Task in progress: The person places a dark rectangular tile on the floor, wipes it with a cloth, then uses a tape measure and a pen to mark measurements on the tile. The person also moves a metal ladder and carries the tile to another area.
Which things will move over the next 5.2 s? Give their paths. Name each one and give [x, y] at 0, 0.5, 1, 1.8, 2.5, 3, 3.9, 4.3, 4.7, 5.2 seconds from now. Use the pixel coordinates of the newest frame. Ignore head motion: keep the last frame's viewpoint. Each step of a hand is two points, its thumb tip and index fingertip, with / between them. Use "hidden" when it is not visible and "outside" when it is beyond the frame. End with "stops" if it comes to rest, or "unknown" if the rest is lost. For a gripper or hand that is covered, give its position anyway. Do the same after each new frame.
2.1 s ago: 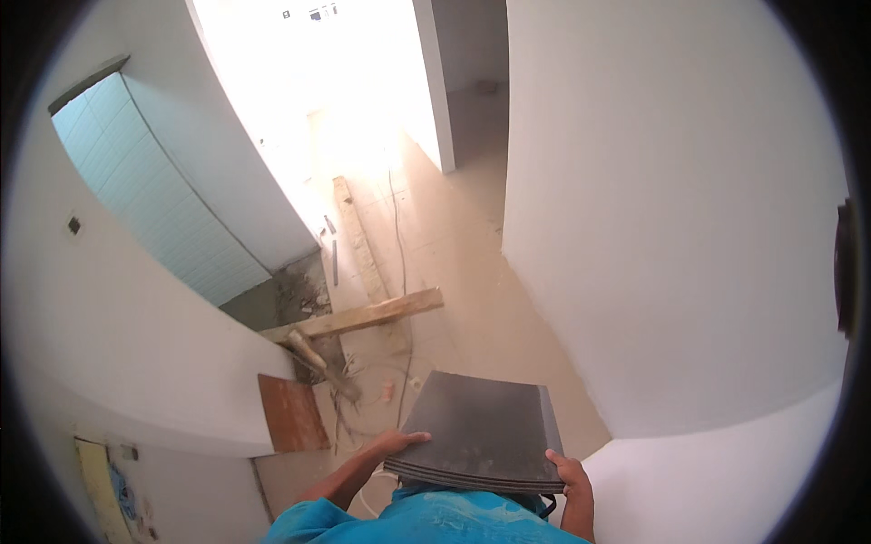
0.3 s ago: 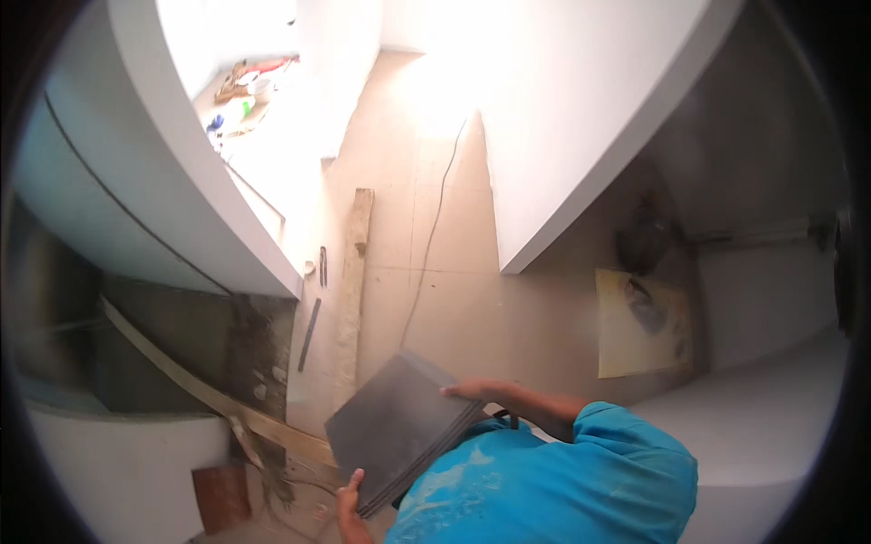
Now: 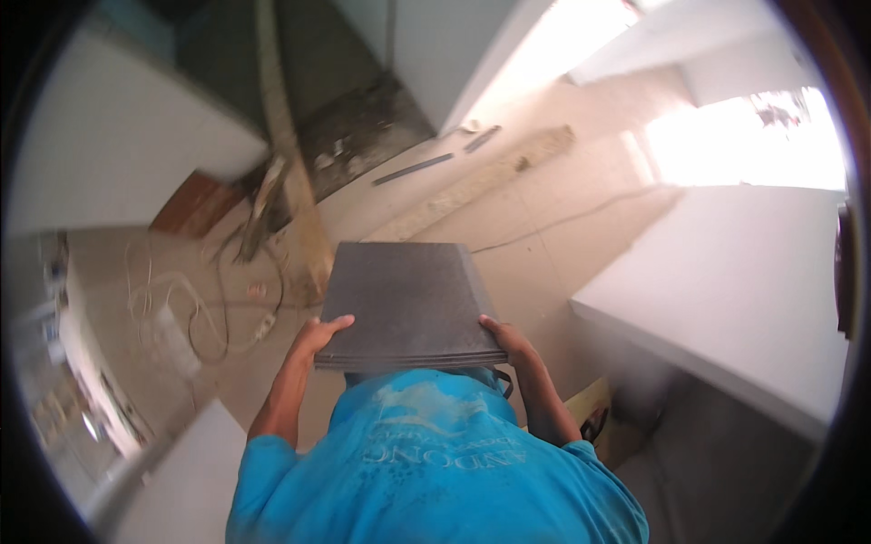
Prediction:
stack of dark grey tiles with brown backs: [406, 303] [414, 274] [438, 243] [363, 148] [378, 113] [384, 106] [398, 89] stops
left hand: [355, 322]/[320, 321] [371, 294]/[347, 316] [397, 251]/[361, 275] [344, 114]/[332, 123] [367, 79]/[360, 81] [367, 63]/[364, 70] [393, 49]/[387, 56] [395, 51]/[387, 58] [397, 52]/[386, 57] [335, 117]/[332, 119]
right hand: [481, 321]/[479, 334] [499, 270]/[500, 286] [519, 246]/[520, 265] [413, 179]/[407, 201] [405, 139]/[392, 142] [410, 131]/[397, 131] [434, 116]/[424, 114] [439, 114]/[425, 115] [442, 112]/[428, 113] [434, 169]/[427, 180]

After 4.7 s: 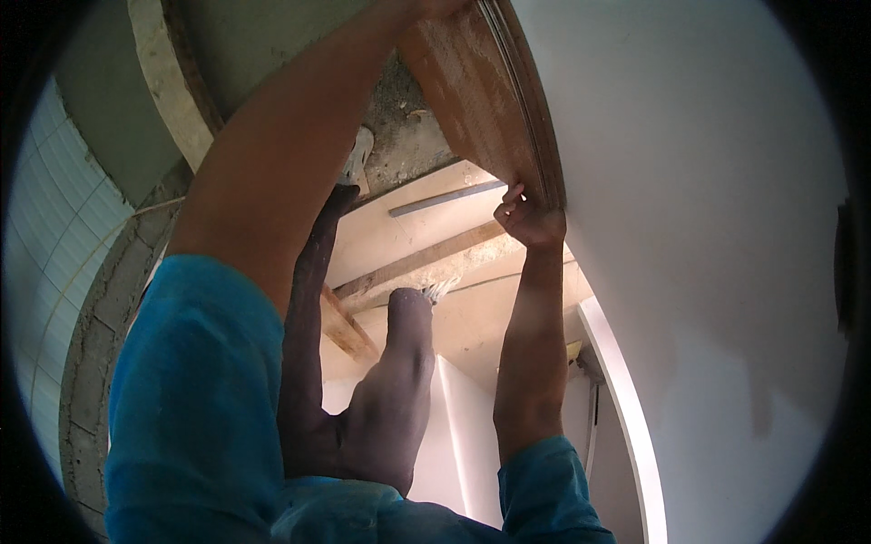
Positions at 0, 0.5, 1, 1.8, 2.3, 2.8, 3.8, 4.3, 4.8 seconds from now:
stack of dark grey tiles with brown backs: [490, 102] [485, 120] stops
left hand: outside [319, 145]/[309, 127] [392, 395]/[353, 352] unknown
right hand: [555, 181]/[526, 168] [504, 279]/[488, 276] [474, 393]/[476, 373] [527, 465]/[529, 455] [473, 436]/[473, 431] [448, 424]/[450, 415] [485, 415]/[484, 411] [475, 411]/[473, 403] [486, 422]/[488, 416]

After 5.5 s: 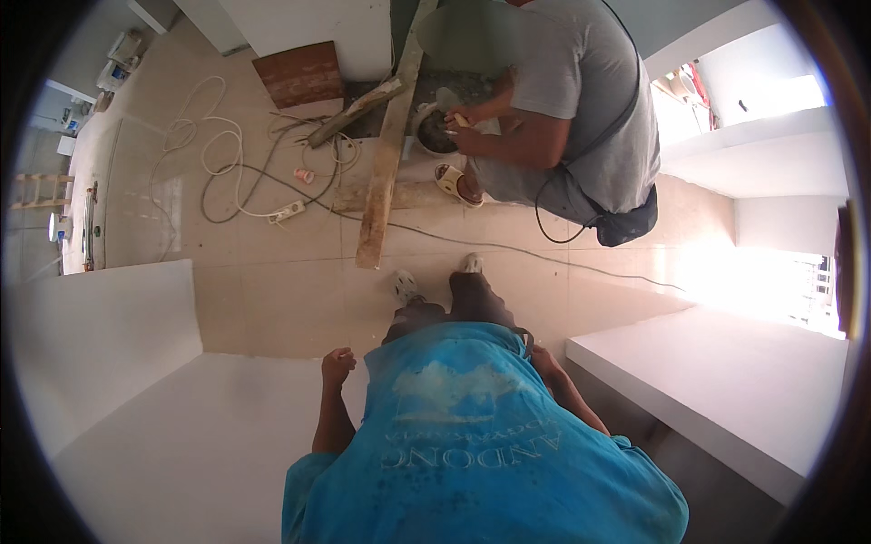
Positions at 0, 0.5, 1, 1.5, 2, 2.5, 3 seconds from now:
left hand: [351, 353]/[350, 351] [372, 311]/[369, 308] [404, 391]/[399, 385] [409, 409]/[406, 412] [365, 317]/[368, 321] [351, 301]/[353, 306] [357, 293]/[359, 297]
right hand: [524, 351]/[518, 350] [543, 357]/[536, 358] [573, 362]/[565, 363] [568, 339]/[565, 337] [545, 334]/[545, 329] [535, 345]/[538, 338] [536, 337]/[535, 330]

